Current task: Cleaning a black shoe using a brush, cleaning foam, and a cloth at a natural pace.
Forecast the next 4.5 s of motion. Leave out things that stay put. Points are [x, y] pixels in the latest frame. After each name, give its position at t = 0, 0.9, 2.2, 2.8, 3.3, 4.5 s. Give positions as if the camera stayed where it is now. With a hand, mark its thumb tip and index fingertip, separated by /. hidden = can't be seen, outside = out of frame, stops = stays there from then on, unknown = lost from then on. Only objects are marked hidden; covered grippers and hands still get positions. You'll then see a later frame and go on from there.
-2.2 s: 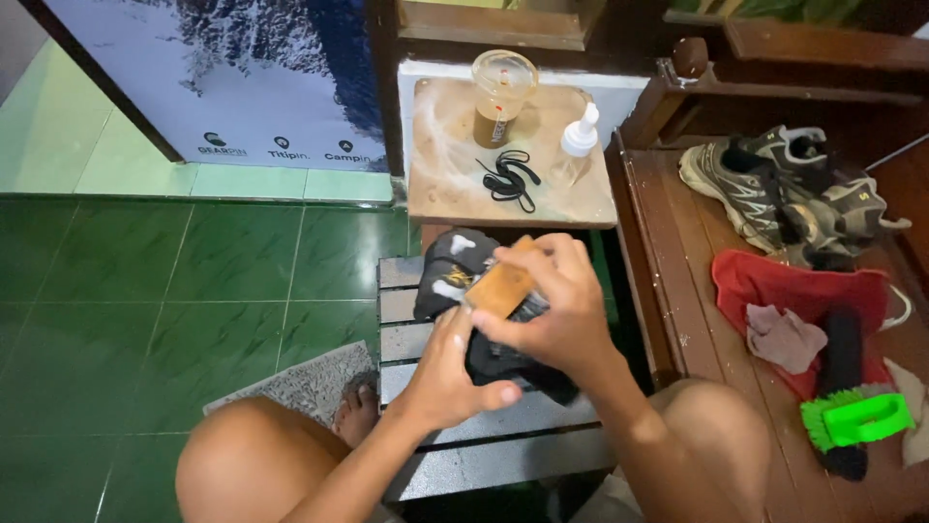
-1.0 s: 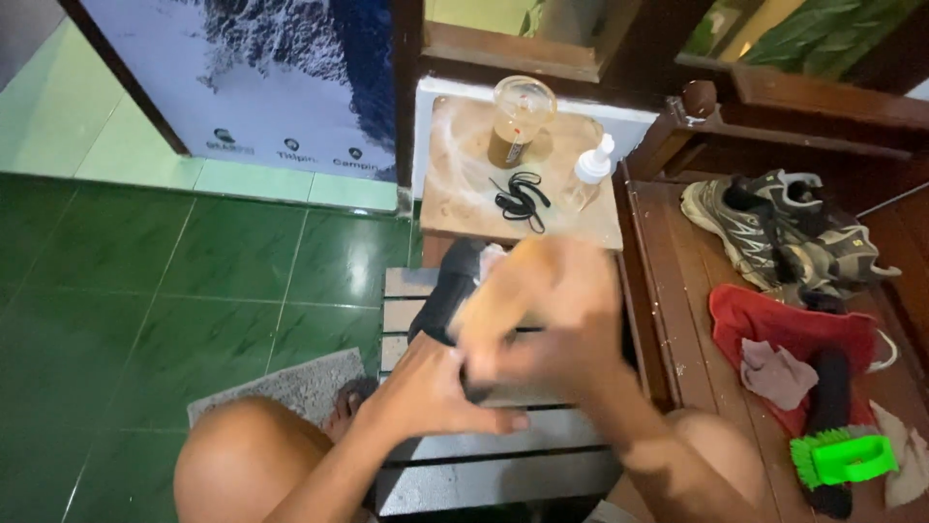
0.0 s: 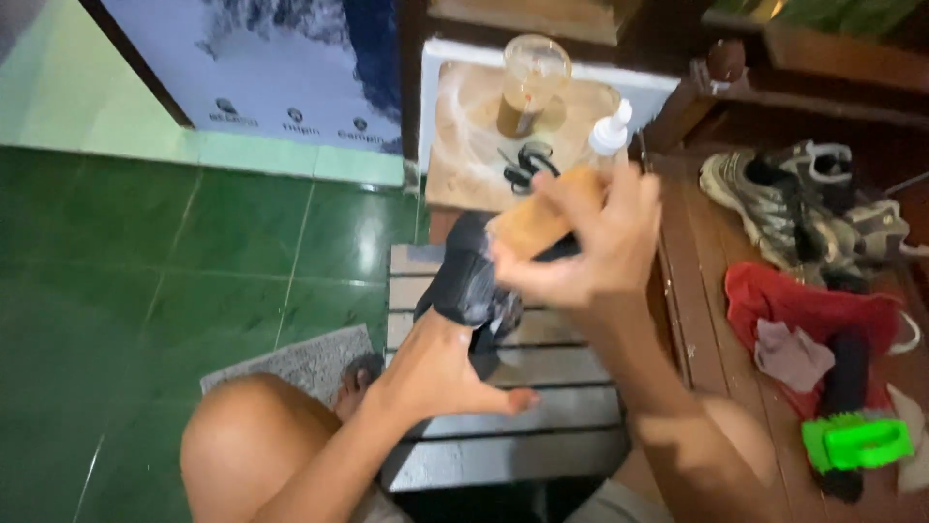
black shoe with yellow logo: [470, 283] [452, 268] [483, 281] [471, 294] [472, 290] [478, 289]
wooden shoe brush: [544, 215] [476, 311] [542, 276] [504, 293] [513, 282] [528, 258]
left hand: [533, 401]/[500, 291] [525, 387]/[492, 310] [521, 418]/[498, 281] [540, 424]/[519, 290] [545, 427]/[517, 287] [488, 315]/[496, 277]
right hand: [491, 272]/[518, 204] [451, 335]/[478, 287] [512, 288]/[541, 268] [489, 306]/[527, 288] [495, 299]/[537, 282] [535, 249]/[546, 269]

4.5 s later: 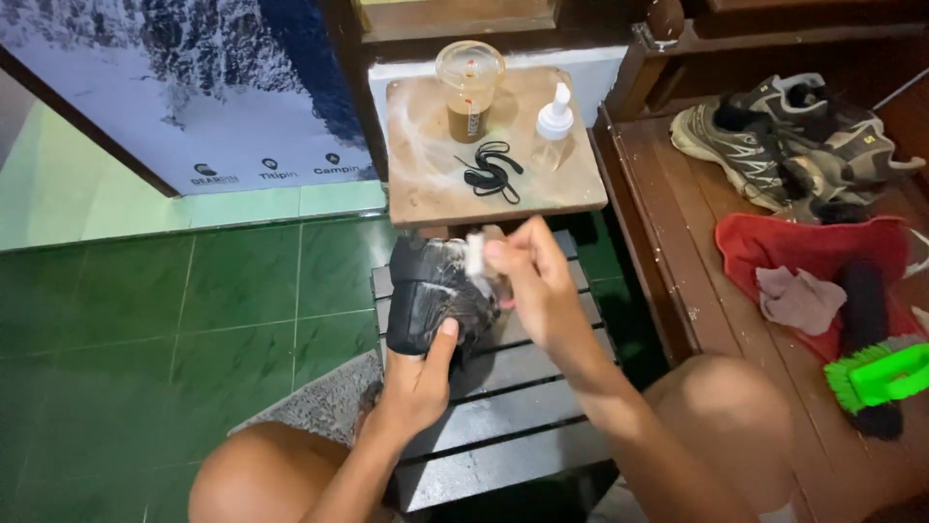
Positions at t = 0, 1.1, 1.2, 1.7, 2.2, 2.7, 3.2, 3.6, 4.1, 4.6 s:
black shoe with yellow logo: [438, 298] [419, 292] [413, 291] [401, 287] [402, 283] [404, 281] [400, 284] [403, 281] [391, 316] [404, 339]
wooden shoe brush: [485, 257] [463, 270] [458, 286] [448, 301] [438, 316] [450, 313] [470, 297] [456, 304] [477, 290] [494, 285]
left hand: [451, 322]/[455, 282] [417, 315]/[426, 282] [407, 314]/[418, 282] [394, 305]/[399, 277] [388, 294]/[400, 290] [390, 296]/[401, 287] [375, 293]/[390, 293] [383, 296]/[402, 294] [412, 318]/[428, 333] [429, 354]/[436, 366]
right hand: [489, 247]/[507, 264] [457, 267]/[480, 268] [442, 282]/[469, 275] [428, 299]/[465, 286] [409, 333]/[455, 299] [422, 345]/[459, 298] [443, 327]/[475, 287] [435, 334]/[465, 290] [455, 298]/[489, 287] [471, 291]/[500, 288]

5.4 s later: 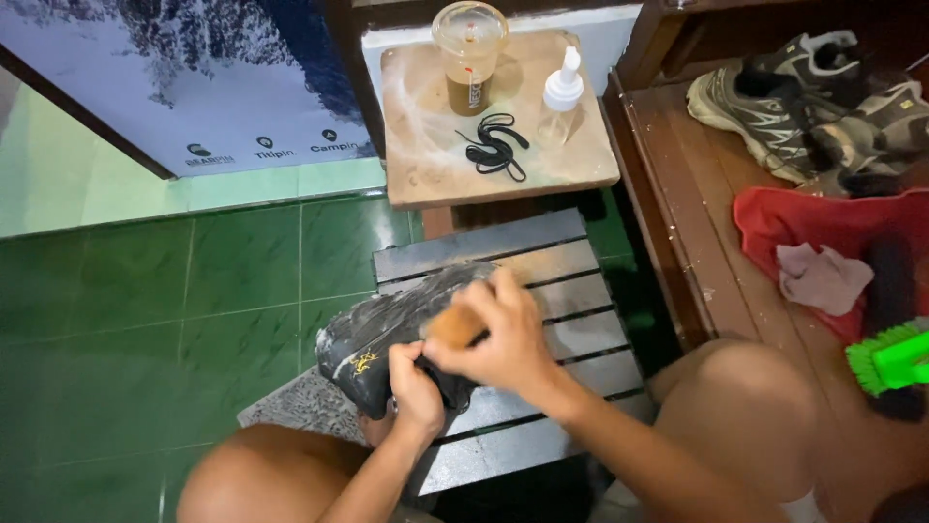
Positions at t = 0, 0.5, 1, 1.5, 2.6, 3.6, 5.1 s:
black shoe with yellow logo: [405, 328] [413, 330] [417, 329] [423, 330] [433, 328] [432, 337] [429, 312]
wooden shoe brush: [457, 323] [464, 345] [460, 343] [480, 313] [479, 330] [527, 256] [526, 246]
left hand: [414, 346]/[420, 354] [417, 364]/[425, 360] [417, 359]/[428, 357] [430, 349]/[450, 335] [437, 348]/[470, 330] [451, 356]/[451, 342] [439, 305]/[430, 325]
right hand: [434, 333]/[470, 296] [445, 370]/[472, 322] [443, 361]/[471, 315] [458, 332]/[484, 296] [455, 338]/[492, 310] [505, 257]/[536, 260] [503, 261]/[534, 249]

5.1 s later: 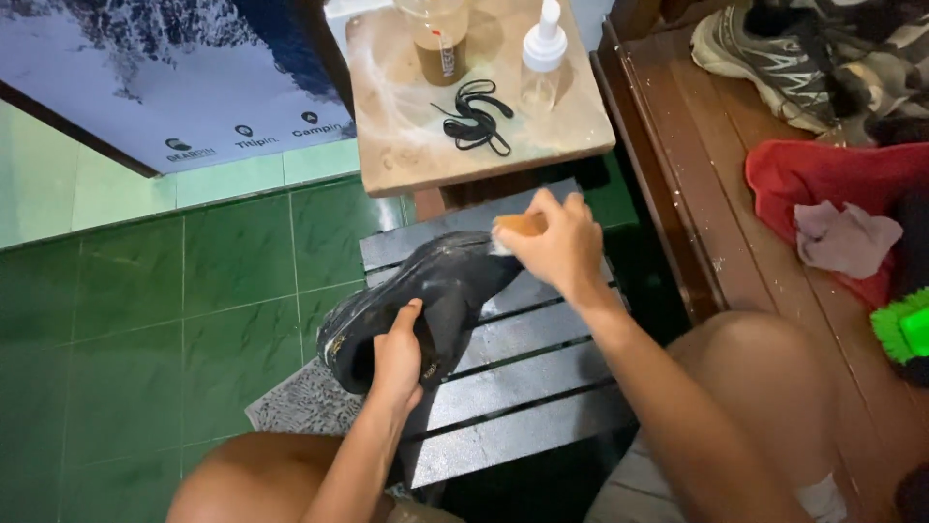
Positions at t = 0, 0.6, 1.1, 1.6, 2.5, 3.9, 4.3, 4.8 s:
wooden shoe brush: [520, 228] [544, 203] [543, 234] [520, 225] [516, 250] [525, 227] [548, 223] [507, 252]
left hand: [429, 297]/[425, 317] [419, 284]/[417, 303] [419, 282]/[401, 307] [429, 291]/[402, 317] [422, 301]/[408, 315] [416, 288]/[416, 301] [417, 289]/[415, 301] [414, 307]/[412, 312]
right hand: [496, 246]/[529, 230] [540, 190]/[555, 198] [516, 234]/[554, 225] [510, 230]/[526, 230] [506, 249]/[531, 241] [517, 232]/[539, 218] [523, 226]/[554, 217] [494, 253]/[517, 238]

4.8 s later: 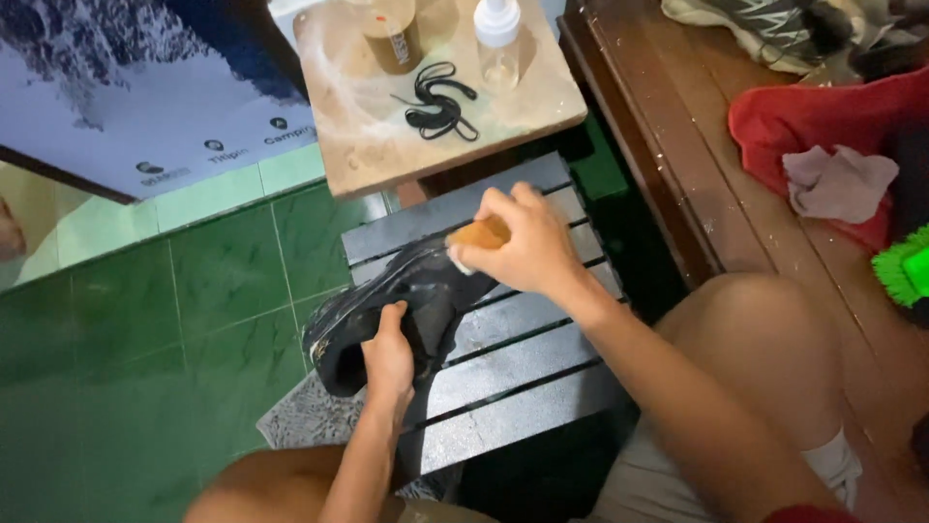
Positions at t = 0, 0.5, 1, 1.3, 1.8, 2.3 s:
black shoe with yellow logo: [402, 309] [404, 305] [403, 302] [400, 309] [426, 335] [417, 330]
wooden shoe brush: [478, 238] [510, 218] [509, 218] [499, 197] [501, 245] [503, 230]
left hand: [396, 305]/[396, 310] [396, 297]/[385, 305] [402, 303]/[396, 296] [420, 308]/[416, 293] [483, 338]/[448, 322] [472, 333]/[442, 316]
right hand: [464, 241]/[487, 222] [495, 210]/[520, 199] [486, 233]/[514, 205] [485, 203]/[505, 189] [487, 273]/[502, 227] [479, 245]/[518, 223]

